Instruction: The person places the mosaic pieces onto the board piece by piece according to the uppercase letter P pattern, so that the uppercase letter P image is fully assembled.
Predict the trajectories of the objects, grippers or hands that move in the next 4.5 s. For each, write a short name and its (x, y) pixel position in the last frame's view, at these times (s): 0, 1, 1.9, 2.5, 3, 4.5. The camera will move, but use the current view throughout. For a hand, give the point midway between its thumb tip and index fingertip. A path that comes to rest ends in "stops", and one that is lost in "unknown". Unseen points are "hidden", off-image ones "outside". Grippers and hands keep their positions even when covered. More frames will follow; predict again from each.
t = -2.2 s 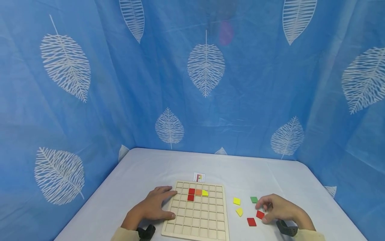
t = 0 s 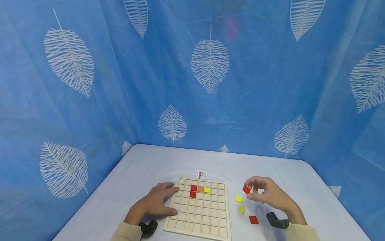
red square tile: (246, 189) (216, 177) (199, 182) (192, 194) (191, 198) (192, 201)
right hand: (248, 192) (217, 180) (199, 184) (191, 196) (191, 201) (191, 204)

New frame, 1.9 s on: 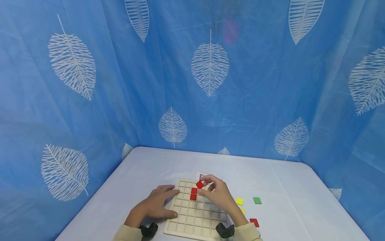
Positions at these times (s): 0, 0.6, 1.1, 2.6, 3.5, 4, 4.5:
red square tile: (200, 185) (192, 197) (192, 201) stops
right hand: (200, 187) (192, 199) (191, 204) (192, 207) (192, 205) (202, 192) (218, 188)

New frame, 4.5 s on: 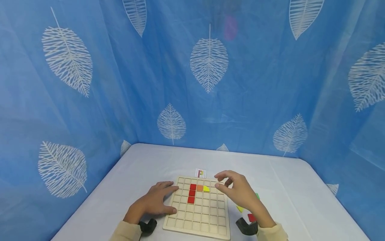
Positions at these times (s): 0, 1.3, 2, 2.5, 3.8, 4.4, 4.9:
red square tile: (251, 218) (251, 218) (251, 218) (252, 217) (251, 214) (247, 205) (230, 191)
right hand: (216, 184) (251, 207) (251, 219) (251, 221) (251, 219) (245, 207) (228, 194)

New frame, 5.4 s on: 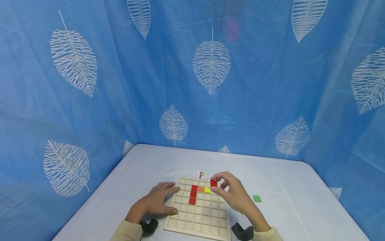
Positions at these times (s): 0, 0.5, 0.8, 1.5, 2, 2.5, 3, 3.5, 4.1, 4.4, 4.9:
red square tile: (214, 183) (201, 185) (196, 189) (193, 202) (191, 206) stops
right hand: (212, 186) (199, 187) (195, 190) (190, 205) (189, 210) (189, 211) (189, 211) (189, 211) (189, 210) (192, 206) (204, 195)

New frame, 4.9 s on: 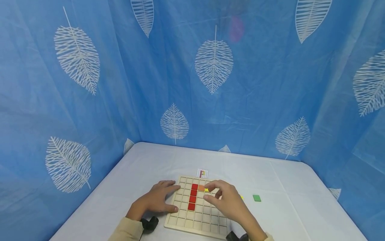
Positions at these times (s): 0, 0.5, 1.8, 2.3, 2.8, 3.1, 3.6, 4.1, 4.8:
red square tile: hidden hidden hidden hidden hidden hidden hidden (274, 235) (259, 203)
right hand: (204, 193) (227, 192) (278, 229) unknown

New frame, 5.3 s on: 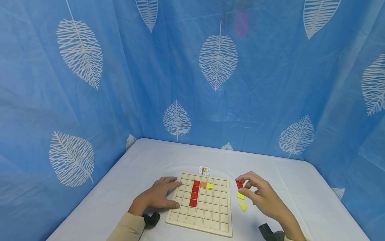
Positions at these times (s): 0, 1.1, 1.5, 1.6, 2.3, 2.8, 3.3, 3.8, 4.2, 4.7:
red square tile: (239, 185) (199, 192) (194, 202) (193, 204) (192, 208) stops
right hand: (239, 187) (197, 193) (191, 205) (190, 207) (190, 213) (189, 214) (189, 214) (190, 214) (198, 196) (227, 174)

